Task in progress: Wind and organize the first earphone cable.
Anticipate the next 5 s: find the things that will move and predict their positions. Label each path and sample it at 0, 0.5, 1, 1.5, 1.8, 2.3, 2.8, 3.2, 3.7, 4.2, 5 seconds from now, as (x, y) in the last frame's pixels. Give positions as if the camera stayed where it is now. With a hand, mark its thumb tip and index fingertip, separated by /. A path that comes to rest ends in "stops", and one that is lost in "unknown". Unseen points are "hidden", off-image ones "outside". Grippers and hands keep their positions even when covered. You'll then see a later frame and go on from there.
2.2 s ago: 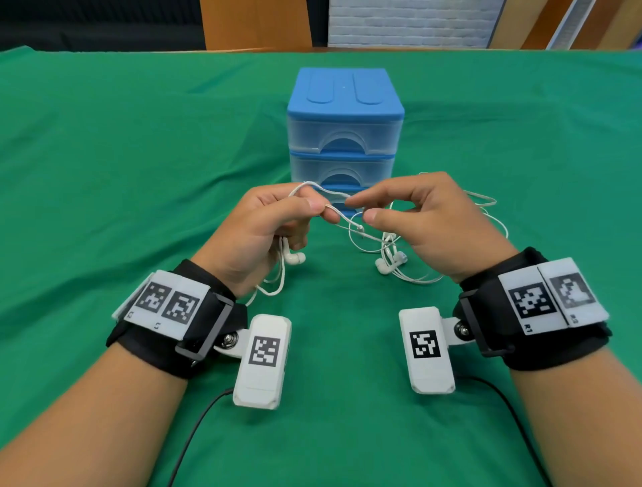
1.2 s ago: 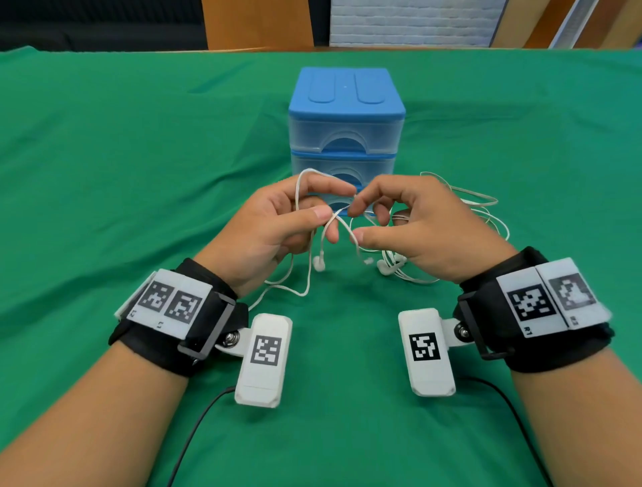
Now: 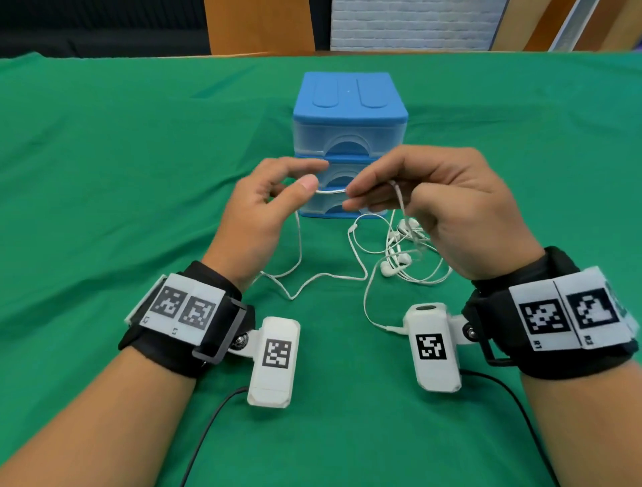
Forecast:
white earphones with cable: (356, 201) (354, 222) (336, 189) (347, 148) (346, 162) (339, 176) (318, 181) (318, 188) (326, 185) (335, 182) (326, 179)
left hand: (312, 179)/(323, 169) (340, 195)/(348, 231) (301, 176)/(304, 196) (282, 164)/(297, 179) (284, 169)/(301, 186) (288, 173)/(301, 187) (293, 176)/(308, 189) (304, 183)/(323, 197) (309, 184)/(328, 200) (323, 182)/(349, 199) (305, 175)/(321, 193)
right hand: (411, 216)/(360, 191) (356, 205)/(353, 193) (385, 164)/(387, 175) (497, 87)/(501, 115) (488, 106)/(477, 133) (466, 123)/(457, 148) (409, 167)/(397, 156) (365, 202)/(353, 201) (381, 178)/(375, 193) (379, 174)/(384, 186) (371, 190)/(379, 203)

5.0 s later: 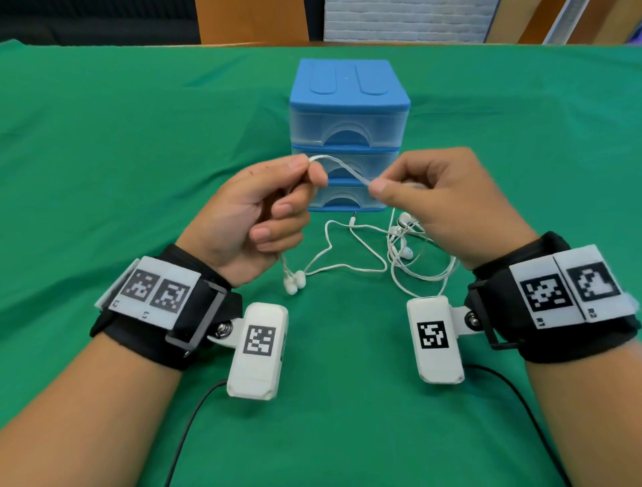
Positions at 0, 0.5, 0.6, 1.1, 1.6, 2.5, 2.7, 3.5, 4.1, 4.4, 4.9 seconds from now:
white earphones with cable: (326, 169) (312, 180) (316, 181) (326, 180) (310, 186) (321, 186) (313, 188) (313, 191) (326, 189) (337, 199) (307, 183)
white earphones with cable: (401, 249) (397, 257) (412, 256) (444, 241) (430, 253) stops
left hand: (304, 165)/(321, 183) (298, 165)/(331, 168) (301, 168)/(335, 170) (312, 173)/(344, 179) (313, 176)/(339, 186) (309, 176)/(341, 182) (313, 179)/(343, 189) (309, 171)/(329, 208) (327, 191)/(367, 180) (338, 192)/(368, 198) (306, 177)/(314, 130)
right hand: (373, 181)/(380, 195) (341, 273)/(348, 254) (365, 261)/(380, 249) (416, 222)/(408, 206) (337, 187)/(328, 162) (386, 209)/(376, 205) (356, 204)/(342, 177) (357, 175)/(364, 201) (379, 152)/(383, 176) (392, 141)/(391, 163) (349, 216)/(346, 232)

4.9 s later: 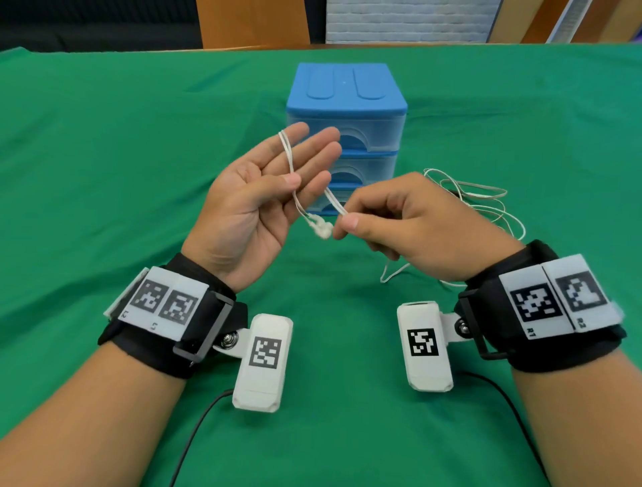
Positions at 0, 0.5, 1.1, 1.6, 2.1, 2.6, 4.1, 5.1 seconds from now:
white earphones with cable: (303, 189) (300, 190) (338, 212) (293, 192) (298, 185) (344, 201) (326, 197) (347, 160)
left hand: (302, 183)/(310, 135) (304, 184)/(300, 137) (342, 205)/(372, 215) (301, 156)/(331, 157) (310, 188)/(307, 140) (343, 190)/(371, 209) (325, 179)/(350, 205) (344, 131)/(384, 149)
right hand: (345, 222)/(343, 238) (338, 236)/(344, 258) (366, 165)/(382, 191) (347, 204)/(342, 230) (333, 243)/(331, 262) (363, 156)/(385, 178) (354, 139)/(376, 169) (395, 97)/(417, 133)

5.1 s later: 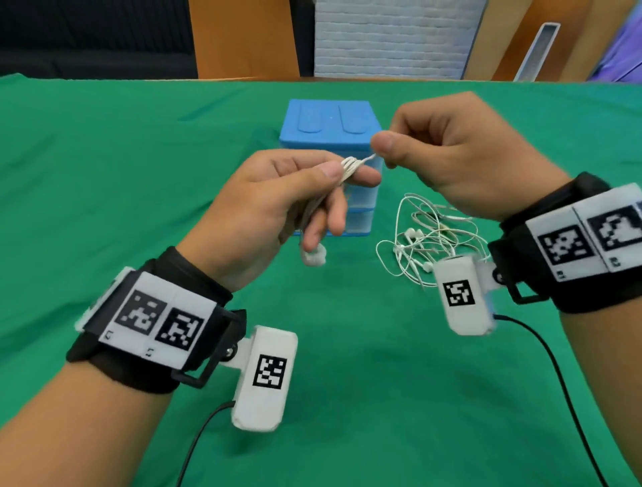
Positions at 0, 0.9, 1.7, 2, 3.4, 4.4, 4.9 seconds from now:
white earphones with cable: (334, 189) (328, 199) (315, 216) (316, 218) (315, 223) (291, 266) (281, 281)
left hand: (330, 165)/(365, 179) (322, 182)/(357, 187) (321, 189)/(328, 216) (320, 193)/(325, 210) (314, 212)/(318, 199) (295, 247)/(298, 243) (287, 261)/(293, 255)
right hand: (374, 136)/(394, 165) (348, 155)/(370, 177) (320, 200)/(311, 196) (326, 198)/(332, 203) (331, 207)/(348, 176) (317, 250)/(316, 244) (311, 265)/(305, 265)

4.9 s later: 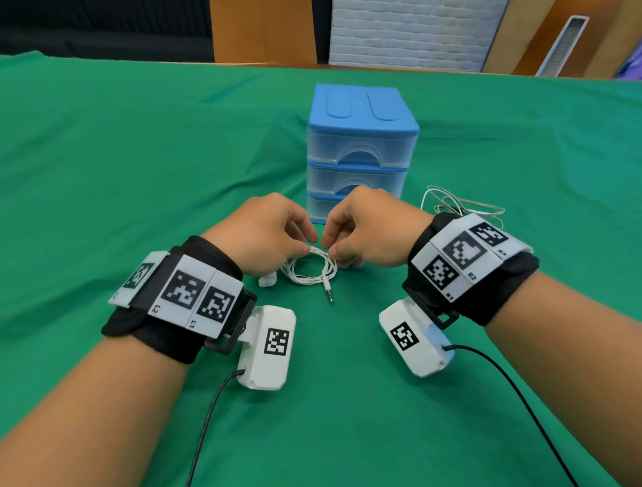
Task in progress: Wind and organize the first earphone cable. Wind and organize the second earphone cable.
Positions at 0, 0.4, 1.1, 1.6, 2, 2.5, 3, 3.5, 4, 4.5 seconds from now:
white earphones with cable: (422, 260) (422, 260) (422, 260) (441, 259) (443, 238) (461, 200) (438, 227) (425, 224) (443, 234) (456, 209)
left hand: (310, 248)/(317, 242) (340, 229)/(344, 226) (437, 239)/(417, 226) (440, 280)/(442, 254) (412, 191)/(412, 189) (396, 165)/(404, 144) (429, 171)/(429, 172) (421, 174)/(420, 178) (458, 190)/(438, 211) (408, 166)/(409, 191)
right hand: (334, 253)/(328, 252) (375, 207)/(371, 208) (438, 268)/(433, 269) (438, 262)/(419, 238) (449, 216)/(444, 214) (490, 103)/(483, 118) (461, 159)/(419, 148) (440, 199)/(436, 185) (428, 165)/(442, 175) (528, 74)/(549, 89)

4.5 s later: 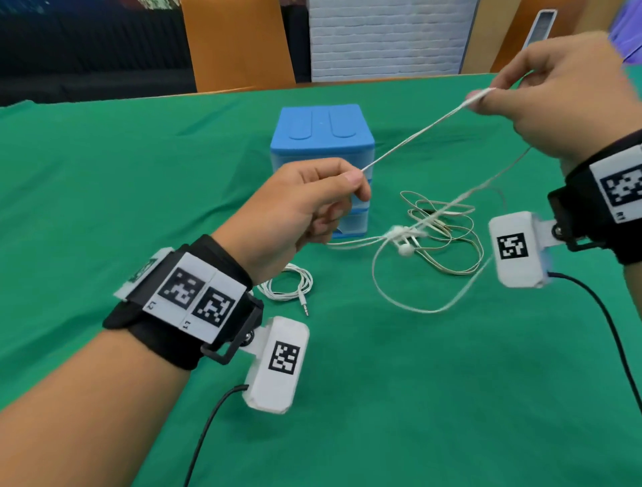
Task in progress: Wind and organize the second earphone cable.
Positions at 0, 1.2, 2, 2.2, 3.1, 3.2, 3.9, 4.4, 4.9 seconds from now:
white earphones with cable: (411, 216) (378, 138) (305, 172) (293, 164) (299, 173) (299, 174) (332, 221) (330, 211) (270, 215)
left hand: (356, 181)/(359, 204) (328, 147)/(353, 154) (295, 181)/(326, 170) (277, 185)/(304, 158) (282, 198)/(310, 175) (281, 194)/(310, 174) (300, 197)/(326, 208) (310, 211)/(329, 232) (257, 180)/(267, 157)
right hand: (460, 85)/(486, 95) (445, 160)/(442, 144) (328, 168)/(331, 192) (336, 174)/(327, 200) (352, 193)/(346, 215) (353, 193)/(347, 215) (353, 199)/(346, 164) (352, 213)/(347, 216) (292, 247)/(294, 280)

